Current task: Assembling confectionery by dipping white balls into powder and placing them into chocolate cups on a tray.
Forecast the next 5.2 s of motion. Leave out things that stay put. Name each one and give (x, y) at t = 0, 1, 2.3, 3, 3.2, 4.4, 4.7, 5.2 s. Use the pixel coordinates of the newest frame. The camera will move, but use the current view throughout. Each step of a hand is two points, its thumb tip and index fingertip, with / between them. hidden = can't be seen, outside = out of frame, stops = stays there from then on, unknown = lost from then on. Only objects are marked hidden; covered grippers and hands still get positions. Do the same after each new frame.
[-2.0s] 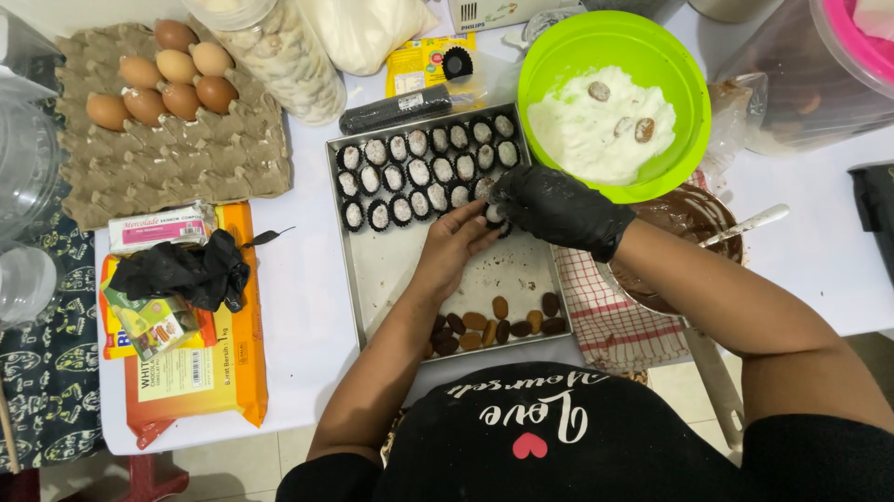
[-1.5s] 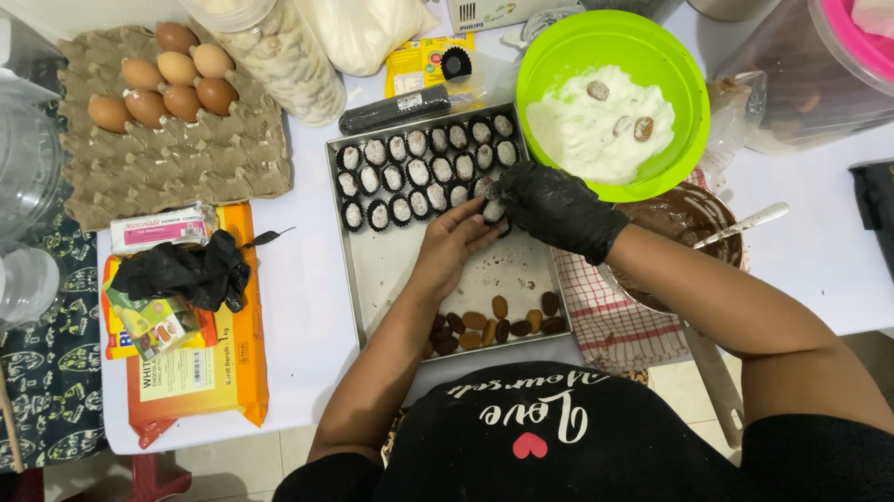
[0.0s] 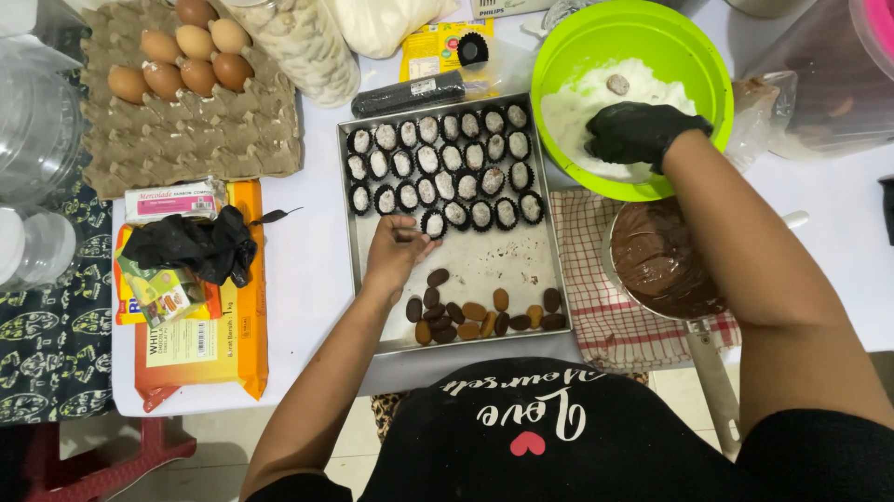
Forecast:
powder-coated oval ball: (617, 85) hidden hidden hidden hidden (597, 70) (610, 77) (602, 85)
black fluted paper cup: (472, 50) (472, 50) (472, 50) (472, 50) (476, 49) (566, 82) (592, 83) (599, 84)
dark brown oval cookie: (437, 278) (442, 280) hidden (456, 273) stops
left hand: (425, 237)/(412, 224) (450, 288)/(445, 271) (484, 321)/(487, 309) (456, 55)/(459, 57) (471, 49)/(463, 41) (566, 81)/(568, 72) (586, 82)/(594, 72) (588, 85)/(598, 72)
right hand: (597, 142)/(582, 129) (568, 125)/(576, 97) (585, 137)/(588, 128) (585, 122)/(581, 122) (582, 119)/(582, 127) (596, 69)/(610, 62) (604, 77)/(613, 69) (620, 71)/(626, 71)

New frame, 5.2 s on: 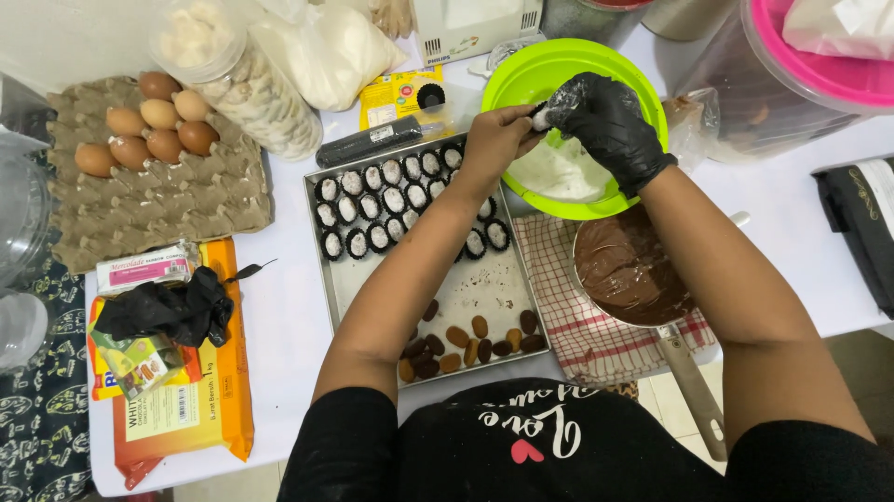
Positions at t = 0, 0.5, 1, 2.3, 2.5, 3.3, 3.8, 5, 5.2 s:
powder-coated oval ball: (541, 120) (538, 116) (488, 145) (382, 265) stops
black fluted paper cup: (539, 119) (537, 117) (488, 146) (382, 266) stops
left hand: (529, 121)/(538, 108) (525, 121)/(532, 107) (472, 154)/(478, 138) (379, 275)/(372, 264) (372, 276)/(364, 263) (370, 238)/(365, 214) (417, 90)/(413, 81) (418, 92)/(411, 85) (408, 94)/(408, 83)
right hand: (553, 108)/(558, 107) (560, 110)/(562, 106) (561, 107)/(569, 125) (590, 107)/(598, 102) (591, 142)/(572, 109) (550, 171)/(548, 157) (551, 199)/(558, 167) (534, 138)/(543, 141) (531, 139)/(525, 138)

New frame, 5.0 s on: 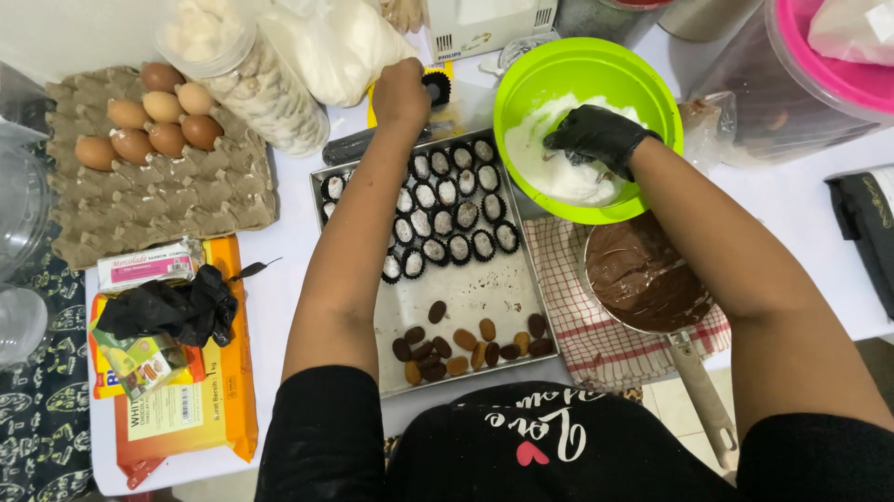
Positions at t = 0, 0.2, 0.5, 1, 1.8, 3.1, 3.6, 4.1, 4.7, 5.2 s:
powder-coated oval ball: hidden hidden hidden hidden hidden hidden (554, 139) (542, 150) (531, 148) (430, 226)
black fluted paper cup: (436, 89) (435, 91) (436, 94) (442, 119) (433, 239) (425, 221) (475, 190) (532, 148) (528, 149) (430, 228)
left hand: (427, 90)/(420, 83) (416, 92)/(416, 80) (411, 87)/(414, 83) (430, 127)/(422, 131) (433, 236)/(420, 226) (411, 230)/(411, 208) (465, 203)/(463, 174) (521, 158)/(525, 138) (515, 160)/(522, 137) (415, 247)/(415, 222)
right hand: (546, 141)/(555, 144) (544, 142)/(536, 140) (539, 145)/(537, 149) (546, 163)/(542, 142) (559, 154)/(566, 137) (552, 157)/(541, 137) (558, 139)/(563, 123) (537, 153)/(552, 141) (538, 135)/(537, 138) (566, 132)/(576, 145)

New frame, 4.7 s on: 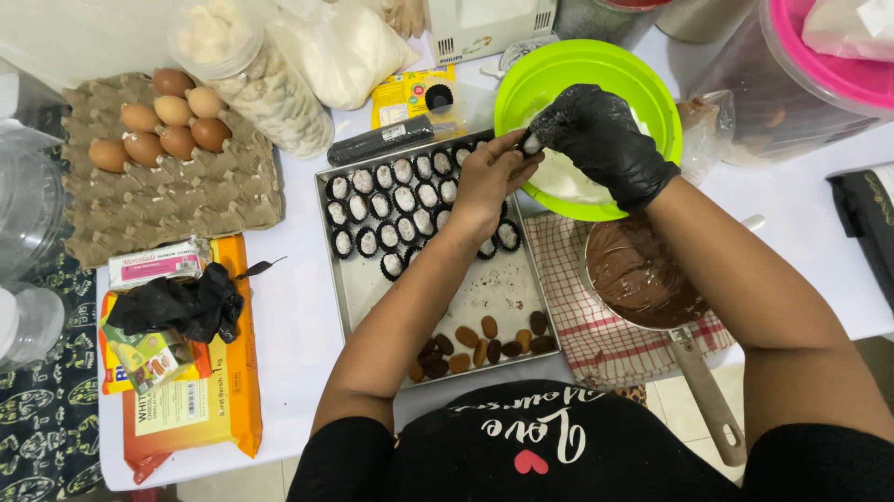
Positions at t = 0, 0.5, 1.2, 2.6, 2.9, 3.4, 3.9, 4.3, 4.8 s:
powder-coated oval ball: (532, 142) (432, 220) (368, 280) (369, 267) hidden hidden hidden hidden hidden
black fluted paper cup: (529, 144) (433, 221) (369, 282) (370, 269) hidden hidden hidden (377, 275) (377, 275)
black fluted paper cup: hidden hidden hidden hidden hidden (438, 101) (437, 97) (421, 132) (393, 230)
left hand: (517, 154)/(524, 132) (418, 239)/(419, 216) (371, 302)/(359, 290) (393, 304)/(363, 278) (378, 241)/(366, 214) (437, 105)/(418, 89) (415, 87)/(422, 85) (413, 129)/(410, 127) (388, 225)/(385, 222)
right hand: (539, 129)/(538, 132) (568, 128)/(577, 141) (556, 130)/(560, 134) (561, 138)/(557, 140) (568, 138)/(575, 134) (603, 134)/(594, 118) (604, 179)/(596, 175) (587, 178)/(588, 159) (573, 171)/(571, 149)

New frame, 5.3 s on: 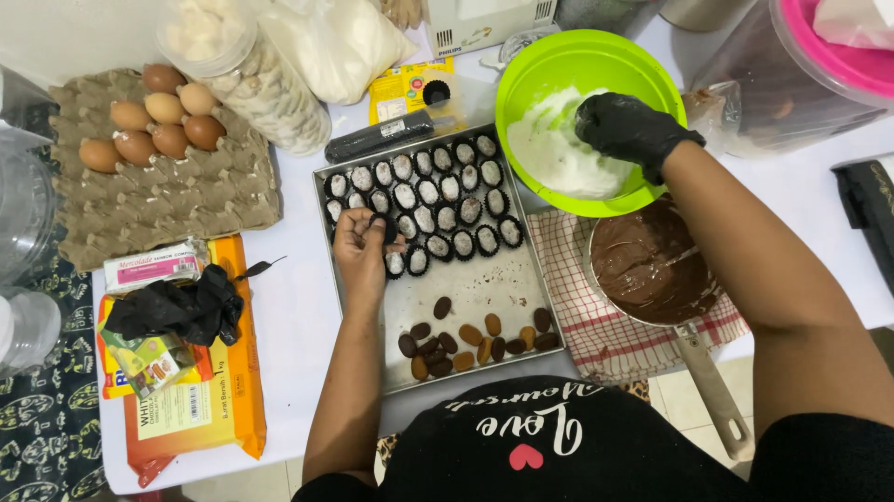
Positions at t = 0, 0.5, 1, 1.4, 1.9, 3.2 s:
powder-coated oval ball: (597, 168) (597, 168) (597, 168) hidden hidden (562, 105)
black fluted paper cup: (383, 227) (383, 227) (383, 228) (386, 228) (392, 229) (537, 119)
left hand: (378, 220)/(374, 218) (377, 220)/(373, 217) (376, 220)/(374, 219) (378, 222)/(375, 220) (389, 223)/(384, 219) (531, 115)/(528, 90)
right hand: (569, 143)/(575, 133) (568, 157)/(572, 126) (581, 154)/(562, 105) (533, 165)/(526, 155) (530, 161)/(532, 158) (568, 112)/(564, 102)

